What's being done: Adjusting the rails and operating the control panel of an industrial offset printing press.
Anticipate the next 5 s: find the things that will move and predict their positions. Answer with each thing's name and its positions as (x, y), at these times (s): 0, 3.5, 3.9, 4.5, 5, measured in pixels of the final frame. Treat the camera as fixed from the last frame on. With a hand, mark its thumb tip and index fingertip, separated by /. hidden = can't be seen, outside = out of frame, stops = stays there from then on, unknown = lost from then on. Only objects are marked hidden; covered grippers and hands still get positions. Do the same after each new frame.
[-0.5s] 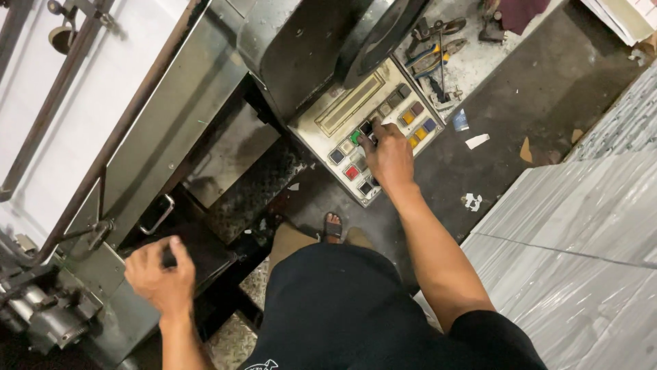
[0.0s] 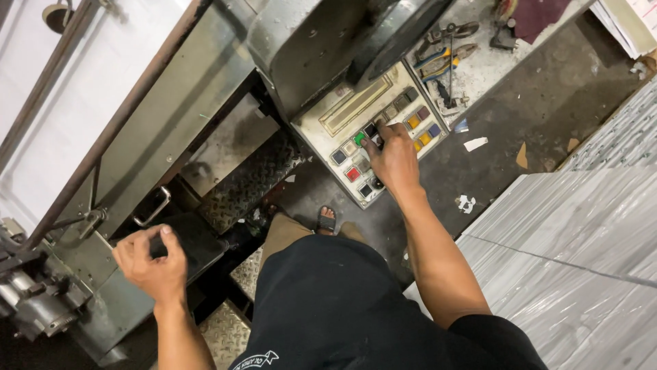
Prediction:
left hand: (164, 230)/(160, 232) (156, 199)/(191, 179) (158, 192)/(189, 171) (169, 193)/(195, 177) (204, 203)/(224, 191)

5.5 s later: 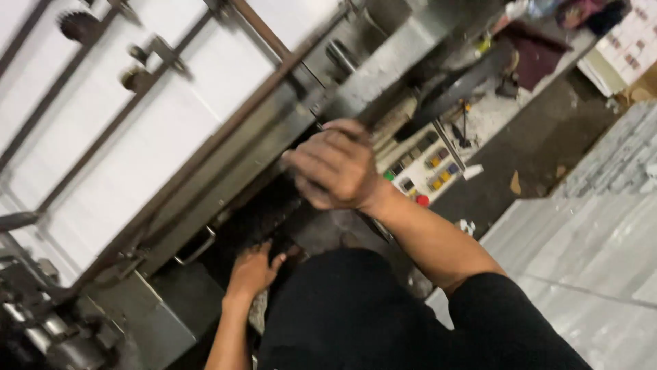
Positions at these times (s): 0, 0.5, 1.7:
left hand: (282, 256)/(267, 241) (320, 275)/(309, 273) (304, 288)/(296, 289)
right hand: (299, 166)/(288, 154) (411, 196)/(409, 186) (399, 195)/(398, 174)

